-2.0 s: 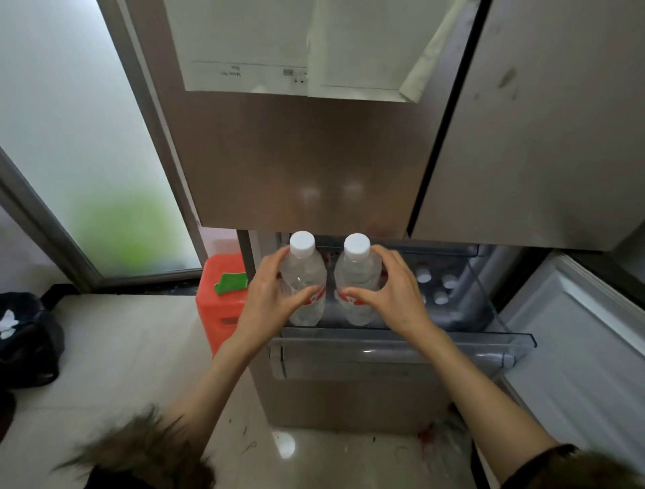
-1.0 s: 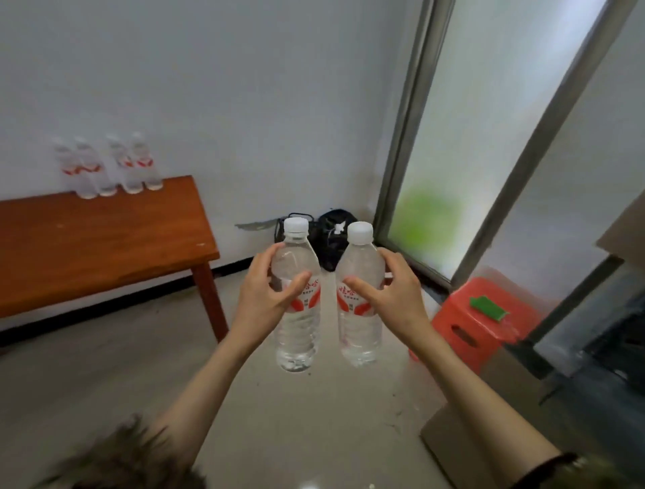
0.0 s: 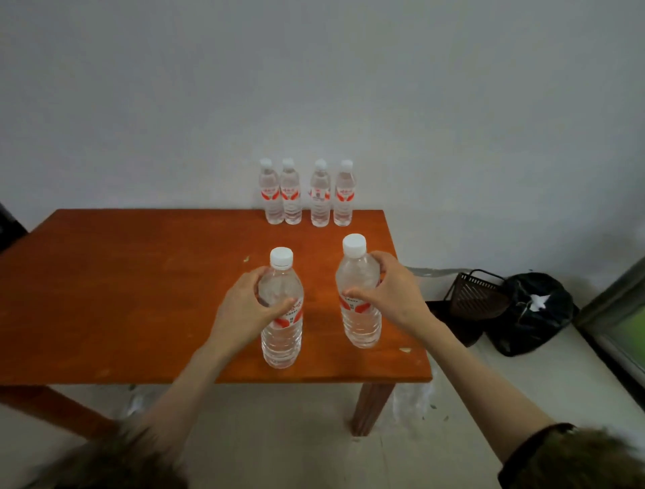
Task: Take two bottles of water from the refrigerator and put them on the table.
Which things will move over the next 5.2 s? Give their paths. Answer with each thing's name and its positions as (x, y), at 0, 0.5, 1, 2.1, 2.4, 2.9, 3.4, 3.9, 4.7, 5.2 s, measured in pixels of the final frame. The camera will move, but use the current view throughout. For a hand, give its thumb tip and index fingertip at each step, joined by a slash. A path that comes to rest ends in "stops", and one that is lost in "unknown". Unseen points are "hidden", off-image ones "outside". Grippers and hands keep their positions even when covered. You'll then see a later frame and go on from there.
clear water bottle with red label: (281, 309) (262, 229) (265, 199) (264, 201) (264, 201) hidden hidden hidden hidden hidden
clear water bottle with red label: (359, 292) (305, 227) (288, 201) (285, 198) (285, 198) hidden hidden hidden hidden hidden
left hand: (296, 298)/(270, 264) (270, 224)/(258, 203) (272, 195)/(267, 181) (269, 195)/(261, 176) (316, 201)/(316, 173) (611, 391)/outside unknown
right hand: (341, 289)/(363, 250) (293, 223)/(305, 204) (279, 197)/(291, 184) (288, 197)/(306, 184) (340, 210)/(362, 186) outside unknown

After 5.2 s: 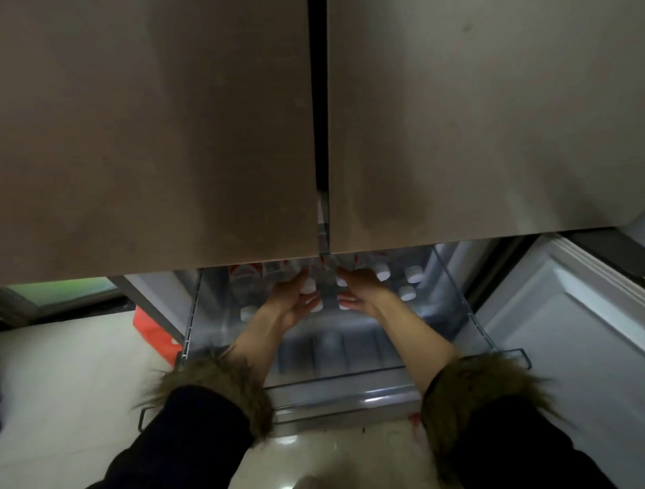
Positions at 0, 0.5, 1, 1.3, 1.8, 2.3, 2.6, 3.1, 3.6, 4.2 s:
clear water bottle with red label: (304, 270) (286, 282) (251, 297) (249, 330) (253, 333) (252, 335) (251, 334) (234, 338) (55, 430) hidden
clear water bottle with red label: (343, 265) (346, 280) (342, 287) (321, 332) (301, 318) (300, 320) (302, 324) (302, 331) (228, 375) hidden
left hand: (310, 268)/(313, 278) (293, 297)/(291, 296) (218, 291)/(207, 310) (221, 289)/(200, 303) (254, 297)/(244, 293) (252, 314)/(249, 289) (246, 312)/(249, 286) (228, 321)/(227, 297) outside unknown
right hand: (335, 268)/(337, 282) (342, 312)/(343, 303) (356, 284)/(378, 278) (324, 298)/(347, 291) (315, 314)/(326, 295) (285, 318)/(305, 277) (288, 343)/(295, 291) (284, 347)/(310, 291) (192, 425)/(223, 298) unknown

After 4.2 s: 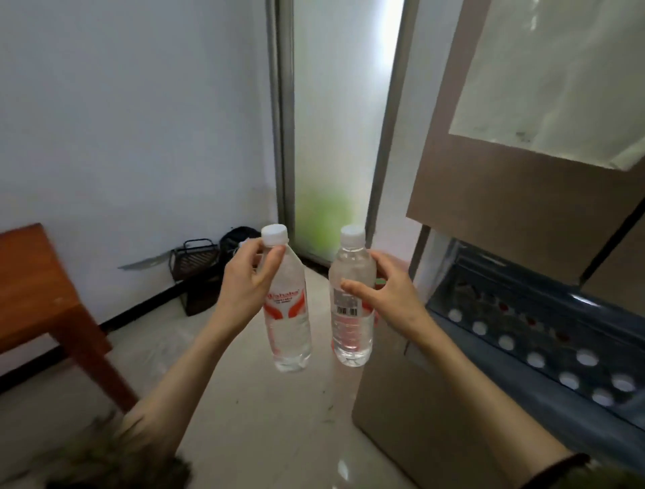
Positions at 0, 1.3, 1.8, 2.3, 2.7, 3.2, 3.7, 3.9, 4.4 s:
clear water bottle with red label: (285, 299) outside outside outside outside outside outside outside hidden
clear water bottle with red label: (352, 296) outside outside outside outside outside outside outside hidden
left hand: (279, 245)/(280, 249) outside outside outside outside outside outside outside (86, 215)/(110, 188)
right hand: (338, 281)/(352, 250) outside outside outside outside outside outside outside/(18, 176) (104, 235)/(141, 200)

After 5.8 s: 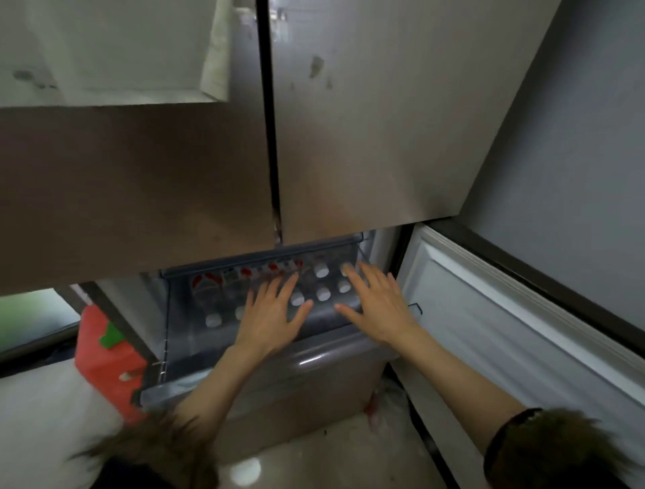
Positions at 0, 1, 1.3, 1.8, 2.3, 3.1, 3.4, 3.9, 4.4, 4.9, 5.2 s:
clear water bottle with red label: (315, 261) (313, 265) (303, 269) (281, 279) (233, 321) (239, 316) (245, 317) (234, 318) (171, 318) outside hidden
clear water bottle with red label: (341, 258) (343, 263) (341, 265) (342, 264) (296, 312) (289, 307) (287, 308) (280, 313) (270, 298) outside hidden
left hand: (312, 302)/(295, 270) (319, 268)/(320, 268) (308, 287)/(308, 282) (257, 281)/(250, 299) (215, 290)/(192, 310) (236, 301)/(222, 291) (247, 301)/(242, 286) (237, 304)/(231, 287) (127, 272)/(126, 260) unknown
right hand: (335, 303)/(346, 260) (338, 275)/(334, 274) (335, 284)/(337, 284) (344, 273)/(358, 274) (289, 291)/(309, 283) (284, 321)/(283, 281) (281, 321)/(288, 286) (269, 331)/(279, 292) (248, 313)/(269, 257) outside unknown

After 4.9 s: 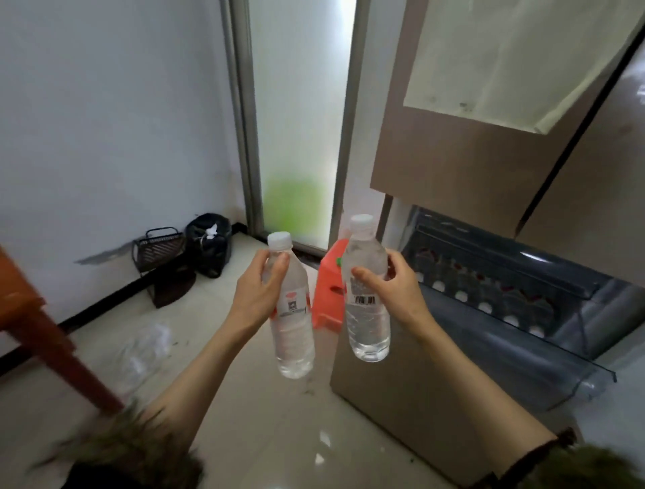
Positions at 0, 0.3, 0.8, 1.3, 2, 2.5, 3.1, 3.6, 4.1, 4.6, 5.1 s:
clear water bottle with red label: (289, 305) (133, 330) outside outside outside outside outside outside outside hidden hidden
clear water bottle with red label: (366, 289) (198, 296) outside outside outside outside outside outside outside hidden hidden
left hand: (285, 254)/(288, 261) (102, 276)/(111, 280) outside outside outside outside outside outside outside (63, 257)/(109, 232) (302, 266)/(331, 245)
right hand: (352, 267)/(366, 250) (168, 278)/(192, 261) outside outside outside outside outside outside outside (98, 279)/(136, 236) (325, 291)/(380, 269)

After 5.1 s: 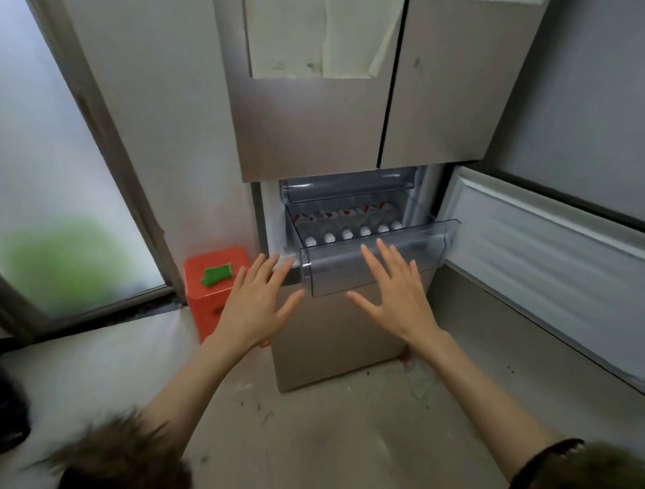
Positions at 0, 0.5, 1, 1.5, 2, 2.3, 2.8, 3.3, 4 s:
clear water bottle with red label: (305, 226) (305, 226) (305, 226) (307, 232) (309, 230) (312, 222) (331, 227) (326, 229) (324, 228)
clear water bottle with red label: (324, 224) (324, 224) (324, 224) (326, 229) (328, 228) (335, 221) (355, 226) (346, 226) (345, 227)
left hand: (300, 291)/(290, 253) (353, 224)/(339, 211) (330, 229)/(314, 222) (317, 239)/(303, 241) (322, 244)/(318, 244) (322, 233)/(318, 237) (327, 207)/(313, 212) (324, 215)/(312, 213) (322, 215)/(315, 213)
right hand: (350, 292)/(364, 241) (385, 223)/(383, 196) (353, 226)/(350, 216) (331, 232)/(329, 239) (329, 237)/(330, 237) (339, 229)/(339, 232) (361, 206)/(368, 203) (346, 212)/(344, 204) (341, 221)/(340, 206)

